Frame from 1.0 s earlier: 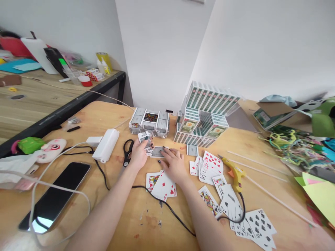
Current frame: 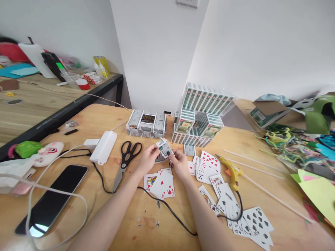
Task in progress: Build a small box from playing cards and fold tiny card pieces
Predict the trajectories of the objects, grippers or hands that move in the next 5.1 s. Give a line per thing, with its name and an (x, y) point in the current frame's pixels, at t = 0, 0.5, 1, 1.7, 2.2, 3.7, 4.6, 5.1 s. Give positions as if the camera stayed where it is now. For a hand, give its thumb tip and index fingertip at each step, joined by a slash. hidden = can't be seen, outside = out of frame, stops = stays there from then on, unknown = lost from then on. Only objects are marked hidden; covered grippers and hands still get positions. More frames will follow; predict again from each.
small folded playing-card box piece: (164, 149) (164, 146) (167, 130) stops
two of spades playing card: (160, 158) (160, 158) (159, 155) (158, 151) (161, 159) (160, 140) (164, 142) (168, 143)
red diamonds playing card: (162, 185) (162, 185) (162, 185) (162, 185) (162, 185) (162, 183) (173, 151) (177, 151)
red hearts playing card: (170, 190) (170, 190) (170, 190) (170, 190) (170, 190) (168, 192) (168, 173) (168, 173)
left hand: (161, 150)/(162, 150) (159, 148)/(161, 146) (159, 148)/(161, 146) (162, 154)/(157, 143) (164, 155)/(156, 148) (153, 142)/(151, 143) (157, 145)/(156, 147) (161, 148)/(159, 152)
right hand: (169, 153)/(168, 155) (169, 152)/(167, 159) (168, 139)/(168, 142) (172, 152)/(170, 162) (171, 154)/(169, 157) (164, 193)/(157, 170) (177, 149)/(176, 151) (182, 148)/(181, 157)

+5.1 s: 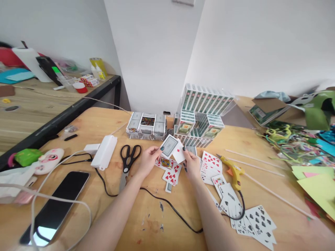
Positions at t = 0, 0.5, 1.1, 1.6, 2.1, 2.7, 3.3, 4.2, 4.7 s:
two of spades playing card: (169, 146) (165, 149) (169, 154) stops
red diamonds playing card: (178, 153) (171, 150) (177, 148) (178, 154) stops
left hand: (162, 150)/(161, 154) (162, 153)/(162, 155) (160, 150)/(159, 154) (165, 156)/(163, 161) (164, 154)/(165, 155) (163, 153)/(160, 159) (164, 153)/(160, 160) (164, 153)/(167, 154) (168, 155)/(169, 153)
right hand: (183, 150)/(183, 159) (174, 158)/(171, 154) (175, 156)/(173, 157) (176, 154)/(176, 154) (175, 155)/(173, 154) stops

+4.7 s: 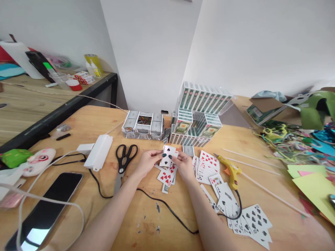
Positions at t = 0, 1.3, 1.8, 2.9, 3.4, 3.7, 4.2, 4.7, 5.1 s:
left hand: (165, 156)/(166, 153) (160, 152)/(157, 163) (162, 154)/(158, 164) (163, 156)/(161, 160) (163, 158)/(162, 163) (163, 159)/(163, 165) (165, 157)/(160, 164) stops
right hand: (171, 157)/(171, 155) (166, 160)/(170, 161) (169, 158)/(172, 159) (173, 153)/(171, 154) (174, 156)/(170, 155) (171, 159)/(171, 150) (176, 150)/(167, 151) (171, 156)/(166, 159) (172, 155)/(169, 164)

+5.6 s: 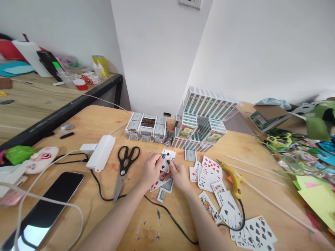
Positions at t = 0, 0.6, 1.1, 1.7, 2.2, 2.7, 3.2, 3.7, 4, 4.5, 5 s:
two of spades playing card: (167, 161) (165, 163) (159, 162) (160, 159) (166, 158) (166, 160) (167, 160) (168, 159) (169, 160) (168, 164) (168, 167)
left hand: (162, 158)/(162, 163) (166, 158)/(167, 161) (169, 159)/(169, 162) (169, 156)/(168, 159) (162, 155)/(162, 150) (162, 156)/(163, 151) (162, 156)/(164, 148) (164, 157)/(165, 147) (165, 158)/(166, 150) (164, 157)/(166, 152) (164, 160)/(167, 157)
right hand: (168, 161)/(165, 168) (167, 164)/(170, 172) (163, 165)/(165, 180) (166, 162)/(165, 173) (168, 160)/(167, 168) (170, 160)/(169, 154) (171, 160)/(171, 152) (173, 159)/(172, 154) (174, 158)/(173, 156) (174, 160)/(173, 156) (174, 162)/(174, 161)

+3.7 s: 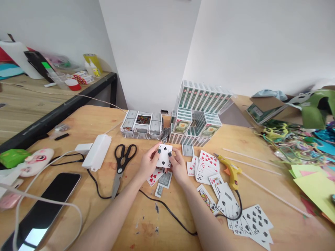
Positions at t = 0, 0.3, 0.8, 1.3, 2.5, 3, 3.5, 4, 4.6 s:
two of spades playing card: (164, 155) (165, 157) (164, 160) (165, 163) (163, 164) (164, 167) (162, 165) (159, 164) (159, 163)
left hand: (160, 153)/(161, 143) (161, 154)/(162, 146) (160, 154)/(162, 148) (160, 156)/(163, 154) (158, 155)/(164, 154) (161, 158)/(167, 156) (162, 157)/(166, 152) (163, 156)/(166, 152) (163, 156)/(165, 156)
right hand: (168, 155)/(168, 150) (170, 154)/(170, 152) (170, 156)/(169, 152) (170, 158)/(170, 157) (168, 154)/(166, 161) (168, 158)/(164, 163) (167, 157)/(165, 163) (163, 159)/(160, 161) (161, 160)/(159, 162)

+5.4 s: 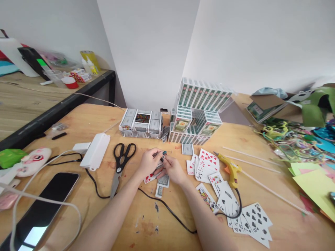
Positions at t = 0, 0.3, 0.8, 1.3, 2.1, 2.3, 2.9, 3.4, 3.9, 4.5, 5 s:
two of spades playing card: (159, 165) (158, 164) (159, 164) (166, 159) (166, 165) (169, 165) (169, 165) (164, 150) (165, 155) (163, 160) (163, 156)
left hand: (163, 153)/(164, 156) (163, 151)/(163, 156) (163, 151)/(164, 157) (162, 150)/(161, 154) (164, 155)/(160, 162) (166, 156)/(161, 164) (165, 156)/(158, 165) (160, 152)/(158, 155) (160, 154)/(158, 158) (160, 152)/(162, 152) (158, 153)/(161, 152)
right hand: (161, 158)/(157, 161) (161, 158)/(157, 161) (162, 157)/(157, 159) (171, 151)/(170, 154) (169, 152)/(167, 158) (171, 151)/(170, 158) (170, 152)/(169, 157) (171, 152)/(171, 153) (172, 153)/(169, 149) (166, 156)/(166, 155) (167, 153)/(169, 155)

